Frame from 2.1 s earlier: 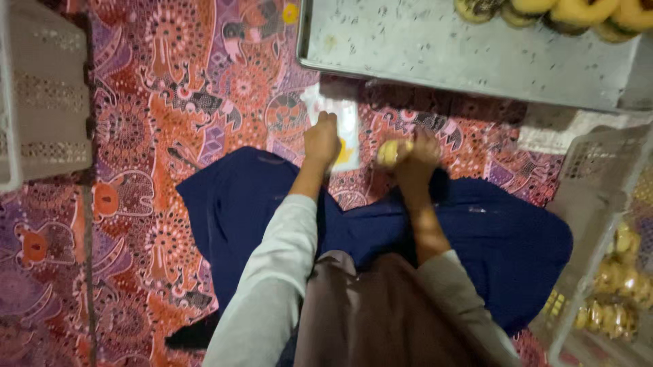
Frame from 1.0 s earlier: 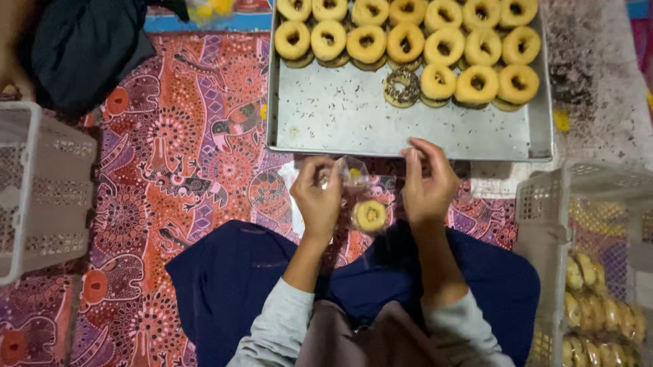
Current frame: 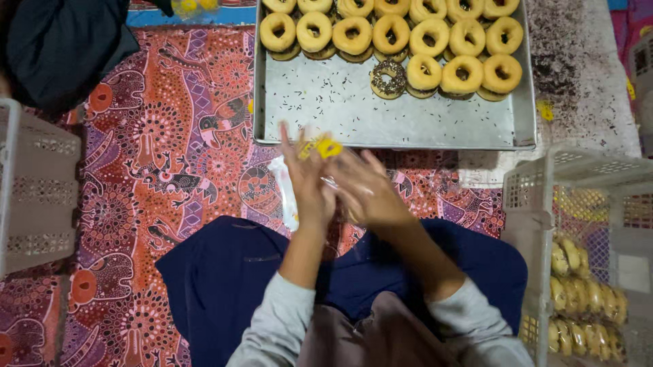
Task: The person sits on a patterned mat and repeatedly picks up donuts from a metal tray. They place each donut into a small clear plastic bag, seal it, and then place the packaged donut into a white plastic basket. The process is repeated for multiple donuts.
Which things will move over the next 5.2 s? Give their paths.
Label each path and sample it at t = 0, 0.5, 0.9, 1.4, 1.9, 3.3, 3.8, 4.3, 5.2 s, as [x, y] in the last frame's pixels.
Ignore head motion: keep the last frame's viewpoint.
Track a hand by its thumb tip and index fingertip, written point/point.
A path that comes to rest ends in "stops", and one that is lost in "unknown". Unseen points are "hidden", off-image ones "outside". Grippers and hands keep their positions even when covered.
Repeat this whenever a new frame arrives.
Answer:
yellow donut in clear wrapper: [363, 210] [363, 210] [363, 210] [363, 210] [363, 210] [363, 210] [355, 210] [648, 289] hidden
chocolate sprinkle donut: [423, 72] [412, 85] [314, 175] [250, 241] [252, 287] [322, 229] [355, 207] [650, 285] hidden
clear plastic bag with yellow logo: [325, 163] [292, 152] [292, 162] [252, 236] [254, 281] [322, 230] [354, 207] [649, 285] hidden
left hand: [326, 158]/[301, 138] [259, 132]/[282, 123] [254, 157]/[284, 126] [274, 246]/[269, 234] [246, 265]/[250, 256] [305, 239]/[300, 239] [339, 195]/[342, 194] [294, 182]/[289, 172] [372, 201]/[359, 168]
right hand: [350, 188]/[342, 175] [403, 99]/[425, 75] [316, 190]/[330, 153] [292, 231]/[284, 216] [245, 272]/[232, 260] [325, 229]/[327, 225] [361, 208]/[362, 195] [614, 270]/outside [378, 192]/[374, 180]

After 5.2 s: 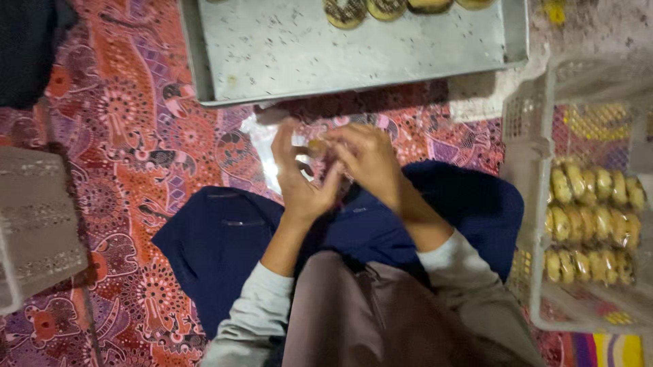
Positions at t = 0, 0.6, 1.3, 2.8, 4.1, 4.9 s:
chocolate sprinkle donut: [346, 9] [346, 9] [346, 9] [331, 33] [231, 247] [219, 233]
clear plastic bag with yellow logo: [316, 153] [304, 108] [300, 99] [240, 100] [236, 236] [223, 224]
left hand: [328, 157]/[303, 123] [295, 115]/[291, 106] [306, 114]/[302, 110] [201, 100]/[212, 93] [205, 245]/[209, 240] [200, 239]/[200, 231]
right hand: [339, 144]/[333, 132] [310, 127]/[314, 97] [322, 118]/[319, 107] [322, 63]/[352, 10] [225, 247]/[231, 239] [225, 228]/[210, 220]

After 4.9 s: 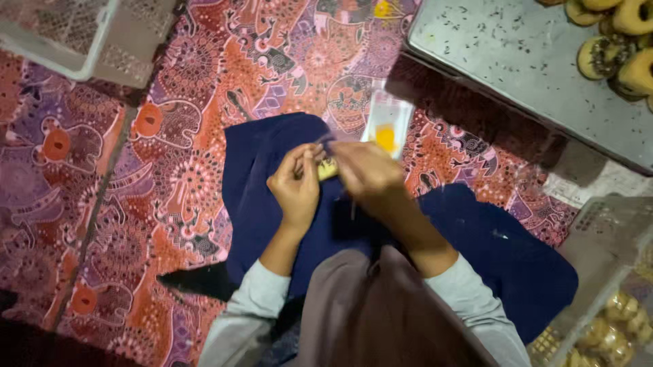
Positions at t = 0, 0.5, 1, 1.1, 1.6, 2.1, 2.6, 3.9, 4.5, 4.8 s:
chocolate sprinkle donut: [326, 166] [323, 173] [317, 194] [310, 191] [319, 180] [390, 159] hidden [441, 181] stops
chocolate sprinkle donut: [641, 70] [641, 70] [641, 70] [641, 70] [641, 70] [641, 70] [641, 70] [611, 82] [469, 82] [377, 141]
clear plastic bag with yellow logo: [326, 160] [324, 166] [316, 189] [310, 184] [317, 174] [387, 159] hidden [441, 181] stops
clear plastic bag with yellow logo: hidden hidden hidden hidden hidden hidden [396, 127] [434, 65] [465, 80] [374, 136]
left hand: [311, 161]/[313, 154] [305, 170]/[308, 159] [292, 171]/[303, 170] [284, 169]/[294, 172] [291, 167]/[296, 172] [375, 157]/[373, 150] [393, 143]/[391, 131] [389, 47]/[426, 45] [445, 131]/[442, 96] [385, 173]/[388, 154]
right hand: [349, 165]/[349, 150] [342, 195]/[341, 166] [325, 170]/[320, 166] [317, 165]/[314, 165] [341, 157]/[338, 162] [398, 157]/[403, 148] [402, 133]/[411, 125] [576, 101]/[609, 72] [448, 119]/[479, 85] [391, 158]/[387, 136]

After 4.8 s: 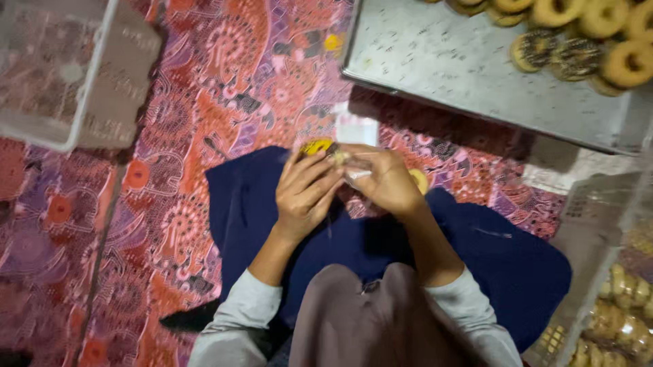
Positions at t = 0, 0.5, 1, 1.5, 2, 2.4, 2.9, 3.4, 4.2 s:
chocolate sprinkle donut: [324, 159] [298, 212] [295, 198] [292, 183] [391, 200] [396, 198] [404, 196] [413, 193] [413, 193]
chocolate sprinkle donut: [534, 50] [534, 50] [534, 50] [534, 50] [534, 50] [534, 50] [534, 50] [534, 50] [383, 109]
clear plastic bag with yellow logo: [322, 154] [300, 202] [296, 187] [293, 182] [391, 200] [396, 198] [404, 196] [413, 193] [413, 193]
clear plastic bag with yellow logo: hidden hidden hidden hidden hidden [353, 146] [391, 136] [395, 121] [331, 70]
left hand: [344, 186]/[341, 168] [284, 193]/[285, 189] [284, 193]/[283, 181] [267, 193]/[273, 196] [376, 186]/[371, 175] [363, 143]/[365, 140] [383, 125]/[381, 115] [370, 86]/[362, 85] [310, 55]/[328, 51]
right hand: [349, 171]/[342, 151] [299, 202]/[294, 193] [319, 206]/[313, 182] [315, 175]/[307, 175] [372, 174]/[368, 170] [394, 124]/[391, 117] [392, 125]/[392, 111] [444, 106]/[438, 108] [382, 121]/[398, 89]

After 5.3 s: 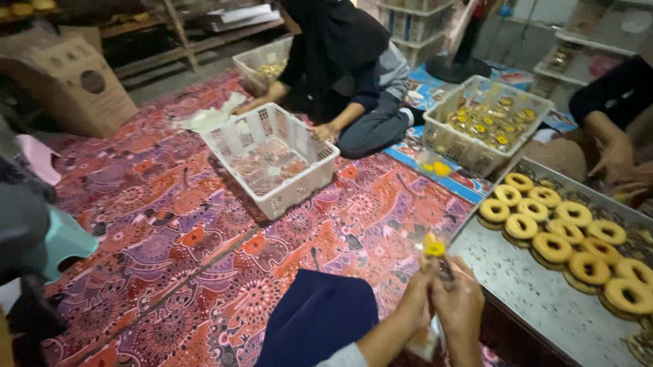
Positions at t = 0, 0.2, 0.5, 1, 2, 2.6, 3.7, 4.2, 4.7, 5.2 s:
chocolate sprinkle donut: [440, 270] [413, 294] [377, 327] [377, 344] [390, 328] outside hidden hidden hidden hidden
clear plastic bag with yellow logo: [436, 257] [418, 281] [382, 320] [384, 338] [371, 335] outside hidden hidden hidden hidden
clear plastic bag with yellow logo: hidden hidden hidden hidden hidden hidden [432, 342] outside [528, 333] [507, 323]
left hand: [430, 263]/[436, 256] [425, 323]/[424, 289] [376, 298]/[385, 300] [382, 319]/[385, 317] [359, 325]/[357, 335] outside [431, 334]/[432, 332] [489, 355]/[492, 333] [520, 321]/[511, 299] [503, 295]/[506, 292]
right hand: [432, 275]/[448, 256] [424, 295]/[431, 273] [402, 313]/[403, 301] [388, 317]/[389, 291] [388, 344]/[390, 352] outside outside outside [525, 366]/[532, 347] outside

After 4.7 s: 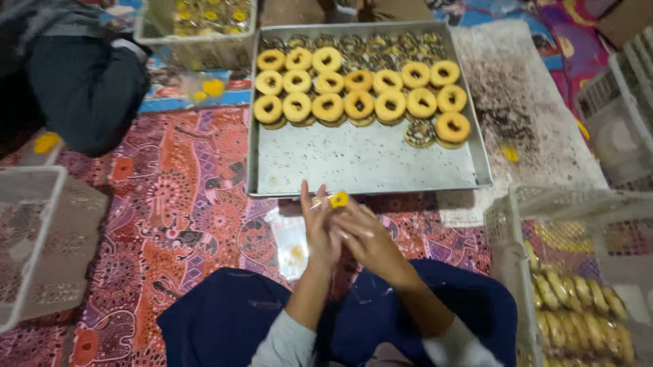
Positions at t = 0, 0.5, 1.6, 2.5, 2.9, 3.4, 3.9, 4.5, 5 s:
chocolate sprinkle donut: [419, 133] [417, 148] [314, 215] [342, 195] [336, 191] stops
clear plastic bag with yellow logo: [335, 208] [331, 198] [267, 196] [204, 279] [185, 304] [241, 281] [281, 282] [303, 262] hidden
left hand: [325, 204]/[312, 189] [314, 181]/[315, 175] [330, 214]/[327, 200] [212, 265]/[208, 264] [203, 318]/[176, 314] [233, 287]/[240, 271] [280, 276]/[277, 271] [309, 282]/[287, 259] [343, 259]/[339, 243]
right hand: [347, 236]/[341, 218] [411, 164]/[429, 141] [330, 235]/[326, 204] [344, 201]/[350, 180] [323, 251]/[315, 235] [250, 266]/[251, 260] [298, 280]/[291, 276] [307, 253]/[305, 236] [297, 259]/[292, 251]

